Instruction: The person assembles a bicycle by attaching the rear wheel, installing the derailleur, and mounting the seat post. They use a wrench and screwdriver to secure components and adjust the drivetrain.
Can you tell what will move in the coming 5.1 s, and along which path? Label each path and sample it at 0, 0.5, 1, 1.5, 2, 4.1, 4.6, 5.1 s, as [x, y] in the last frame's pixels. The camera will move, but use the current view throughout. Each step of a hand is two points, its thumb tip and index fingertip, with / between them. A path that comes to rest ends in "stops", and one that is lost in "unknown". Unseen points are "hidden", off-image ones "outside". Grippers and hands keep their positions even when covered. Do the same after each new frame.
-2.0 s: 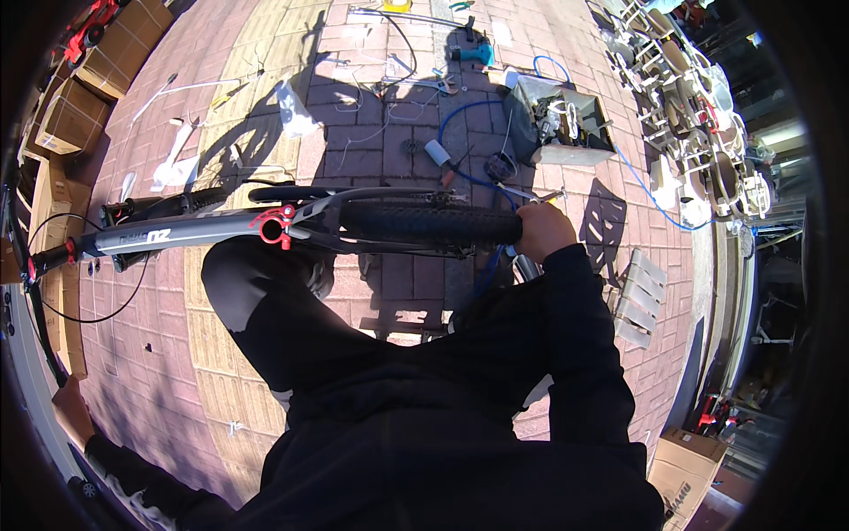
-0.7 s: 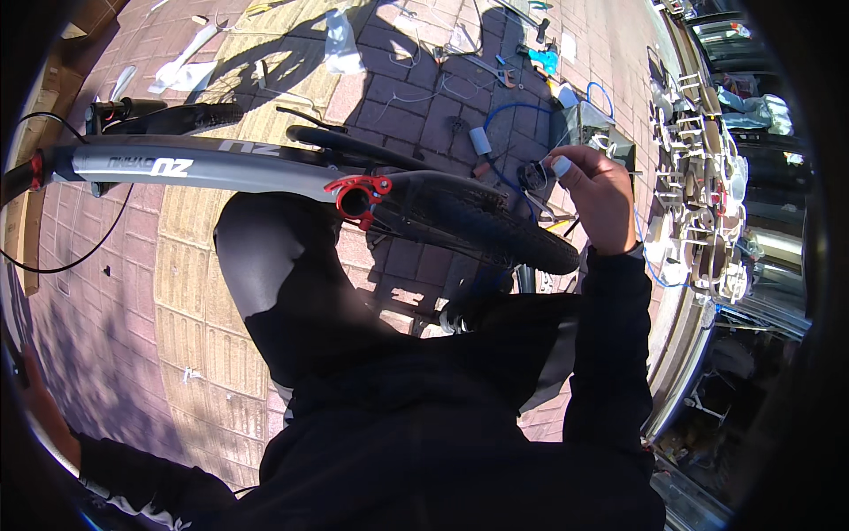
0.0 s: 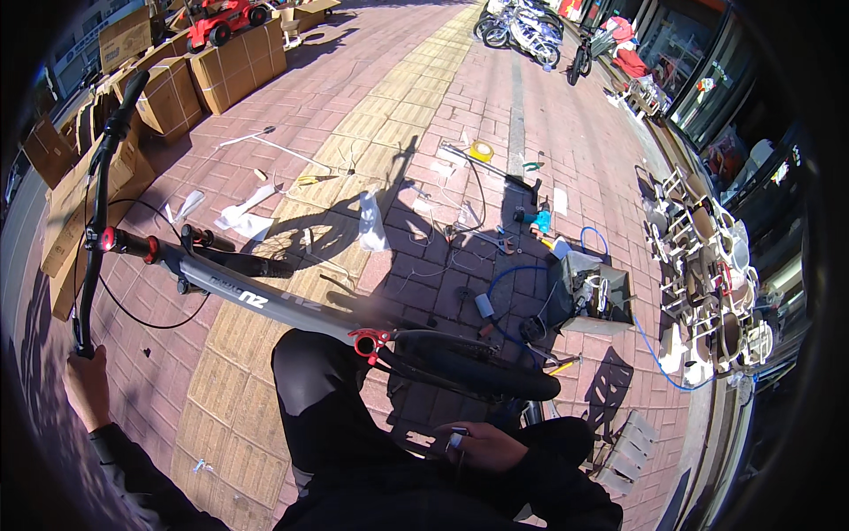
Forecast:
grey bicycle with red seat clamp: [367, 345] [308, 348] [265, 369] [263, 372] [266, 370] [308, 306] [285, 339] [282, 348]
metal T-shaped hex wrench: [448, 443] [533, 336] [495, 354] [491, 362] [491, 363] [451, 387] [539, 341] [488, 359]
left hand: [96, 347]/[83, 361] [78, 343]/[72, 353] [67, 367]/[67, 392] [65, 367]/[66, 392] [67, 366]/[67, 394] [80, 302]/[69, 306] [65, 368]/[68, 373] unknown
right hand: [450, 437]/[438, 431] [537, 322]/[532, 319] [498, 348]/[491, 350] [491, 357]/[486, 360] [492, 358]/[490, 363] [456, 394]/[452, 383] [540, 333]/[534, 336] [495, 359]/[493, 363]

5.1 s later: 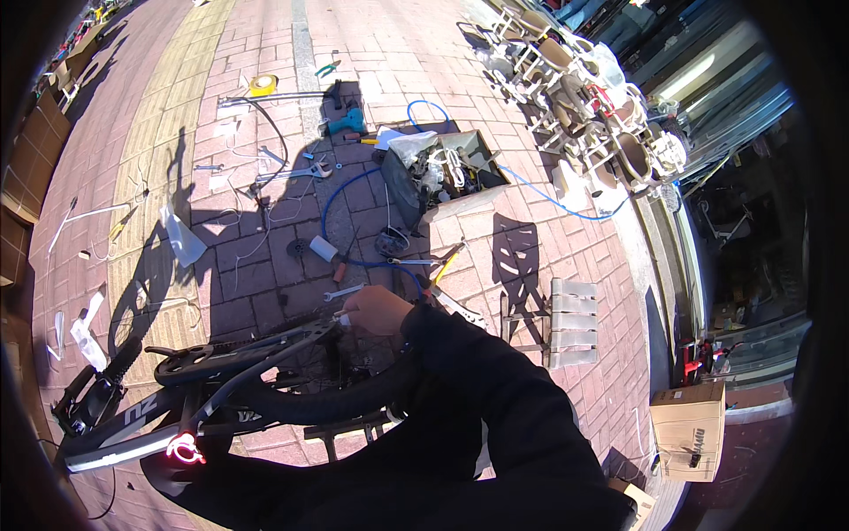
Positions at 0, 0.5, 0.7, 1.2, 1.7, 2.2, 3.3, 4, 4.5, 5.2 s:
grey bicycle with red seat clamp: [190, 407] [195, 415] [188, 428] [190, 437] [189, 419] [192, 422] [189, 420] [204, 378] [195, 377] [199, 353]
metal T-shaped hex wrench: [341, 323] [344, 316] [346, 320] [349, 327] [350, 324] [348, 329] [342, 322] [407, 274] [412, 254] [267, 471]
right hand: [348, 320]/[351, 322] [349, 309]/[345, 316] [348, 316]/[349, 324] [346, 321]/[348, 328] [349, 321]/[348, 327] [348, 325]/[342, 321] [341, 320]/[353, 320] [392, 263]/[388, 264] [409, 271]/[412, 283] [270, 468]/[264, 444]

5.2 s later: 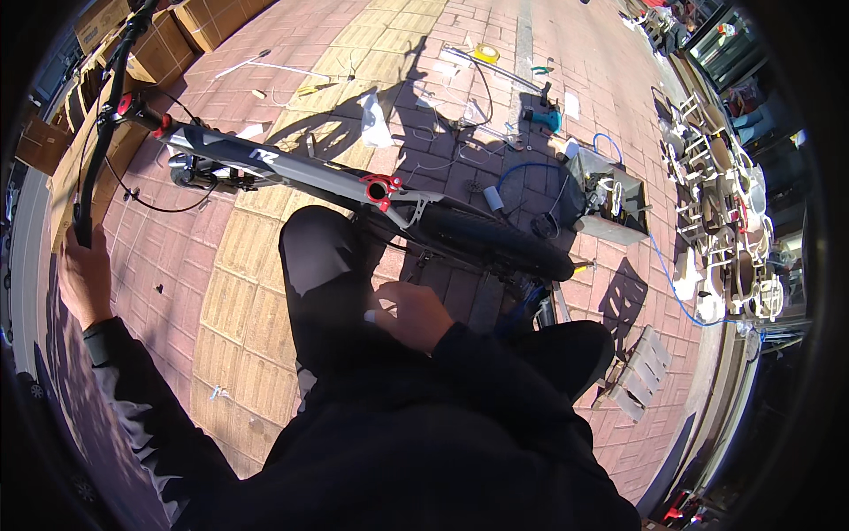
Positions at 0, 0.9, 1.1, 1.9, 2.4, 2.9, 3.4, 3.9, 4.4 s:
grey bicycle with red seat clamp: [378, 192] [391, 174] [375, 183] [385, 182] [380, 186] [372, 188] stops
metal T-shaped hex wrench: [371, 312] [487, 267] hidden hidden hidden hidden hidden hidden hidden
black pedal with yellow reflectors: [544, 224] [544, 224] [544, 224] [544, 224] [544, 224] [544, 224] [544, 224] [542, 218] [539, 203]
white packing strap: [559, 194] [559, 194] [559, 194] [559, 194] [540, 233] [559, 167] [508, 182] stops
left hand: [94, 230]/[75, 231] [484, 246]/[507, 204] [485, 251]/[507, 212] [492, 234]/[494, 230] [485, 242]/[495, 232] [489, 234]/[496, 231] [486, 241]/[492, 236] [488, 245]/[494, 234] [495, 249]/[497, 228]
right hand: [374, 313]/[381, 293] [484, 309]/[489, 315] [549, 307]/[552, 315] [537, 241]/[541, 237] [533, 243]/[535, 243] [552, 207]/[555, 202] [527, 255]/[526, 241] [552, 216]/[552, 210] [562, 231]/[561, 228]

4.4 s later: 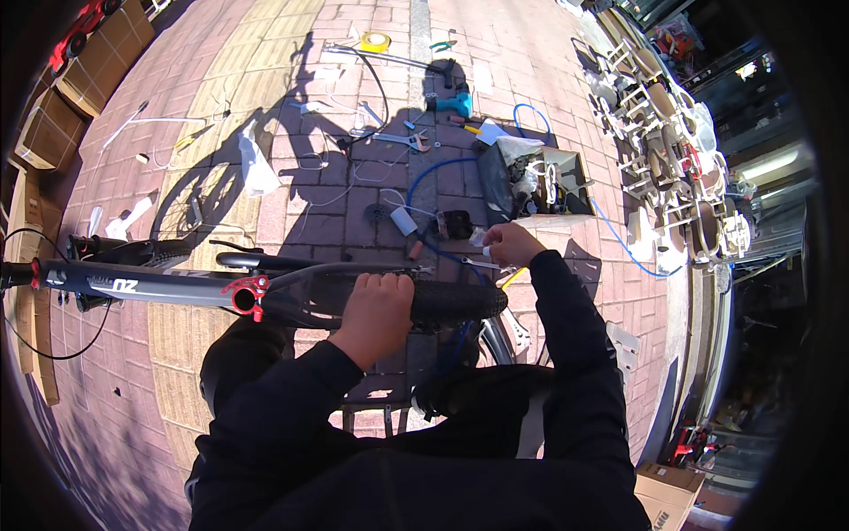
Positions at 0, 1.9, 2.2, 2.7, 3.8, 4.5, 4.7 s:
black pedal with yellow reflectors: [455, 224] [405, 243] [371, 248] [354, 246] [351, 250] [213, 232] [249, 230]
black pedal with yellow reflectors: hidden hidden hidden [444, 248] [379, 244] [227, 222] [263, 228]
small clear plastic bag: [479, 238] [366, 258] [373, 267] [385, 282] [389, 257] stops
left hand: [404, 318]/[401, 295] [403, 271]/[364, 211] [373, 259]/[366, 249] [362, 261]/[355, 248] [366, 265]/[356, 226] [200, 241]/[214, 224] [242, 237]/[254, 222]
right hand: [489, 252]/[487, 248] [444, 243]/[437, 229] [431, 230]/[432, 220] [444, 267]/[443, 257] [427, 389]/[417, 364] [457, 299]/[446, 301] [465, 299]/[443, 295]

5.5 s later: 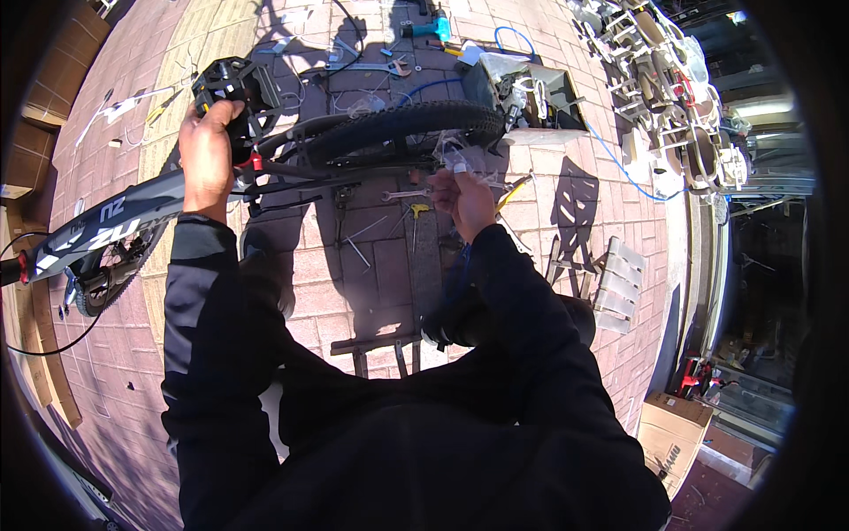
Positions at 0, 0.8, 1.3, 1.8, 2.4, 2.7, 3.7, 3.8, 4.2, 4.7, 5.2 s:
grey bicycle with red seat clamp: [252, 170] [218, 181] [206, 192] [261, 172] [257, 153] stops
black pedal with yellow reflectors: [228, 93] [198, 113] [180, 127] [220, 102] [326, 213] [357, 242] [323, 256] [322, 254] [327, 255] [323, 235] [330, 248]
black pedal with yellow reflectors: [248, 90] [212, 115] [194, 130] [243, 88] [351, 206] [381, 238] [342, 245] [341, 241] [344, 244] [350, 240] [353, 258]
flat pedal wrench with black handle: hidden [487, 241] [484, 245] [533, 208] [544, 182] [494, 210] [368, 224] [358, 218] [370, 212] [397, 191] [395, 226]
small clear plastic bag: [454, 151] [375, 106] [375, 106] [375, 106] hidden hidden hidden hidden hidden hidden hidden
left hand: [231, 103]/[233, 94] [184, 120]/[196, 108] [163, 137]/[169, 126] [241, 103]/[227, 99] [334, 226]/[332, 183] [353, 261]/[362, 221] [307, 223]/[327, 221] [298, 222]/[321, 221] [309, 236]/[324, 226] [288, 219]/[306, 220] [273, 215]/[305, 200]
right hand: [462, 166]/[440, 176] [497, 237]/[507, 237] [487, 238]/[494, 235] [544, 237]/[546, 234] [540, 250]/[541, 242] [481, 301]/[488, 271] [344, 247]/[336, 210] [343, 251]/[333, 213] [355, 249]/[348, 211] [371, 221]/[363, 203] [365, 241]/[347, 224]

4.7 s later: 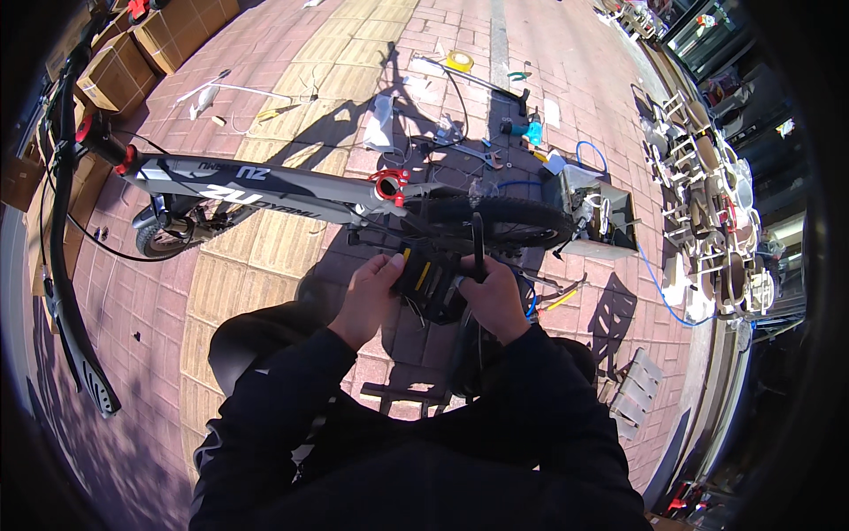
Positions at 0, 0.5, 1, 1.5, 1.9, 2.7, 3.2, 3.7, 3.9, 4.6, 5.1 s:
grey bicycle with red seat clamp: [386, 191] [386, 191] [386, 191] [386, 191] [386, 191] [386, 191] [386, 191] [386, 191] [386, 191] [386, 191] [393, 207]
black pedal with yellow reflectors: [419, 279] [423, 291] [428, 273] [420, 272] [419, 281] [412, 278] [418, 287] [402, 308] [408, 309] [412, 280] [384, 281]
black pedal with yellow reflectors: [440, 291] [439, 306] [460, 289] [448, 285] [444, 288] [443, 270] [447, 279] [412, 317] [416, 328] [452, 304] [452, 304]
flat pedal wrench with black handle: [479, 265] [472, 293] [471, 270] [462, 300] [479, 265] [497, 282] [500, 291] [504, 267] [507, 272] [510, 271] [493, 290]
left hand: [399, 255]/[409, 262] [389, 247]/[413, 246] [431, 315]/[417, 237] [433, 303]/[420, 241] [427, 285]/[426, 270] [421, 303]/[414, 257] [428, 306]/[426, 263] [409, 326]/[391, 303] [417, 304]/[400, 301] [409, 269]/[410, 272] [383, 269]/[376, 273]
right hand: [461, 281]/[457, 265] [452, 295]/[441, 277] [464, 270]/[441, 273] [437, 297]/[429, 283] [461, 274]/[461, 260] [463, 292]/[462, 264] [461, 294]/[465, 270] [478, 265]/[479, 254] [478, 268]/[479, 261] [481, 268]/[479, 266] [465, 289]/[467, 287]

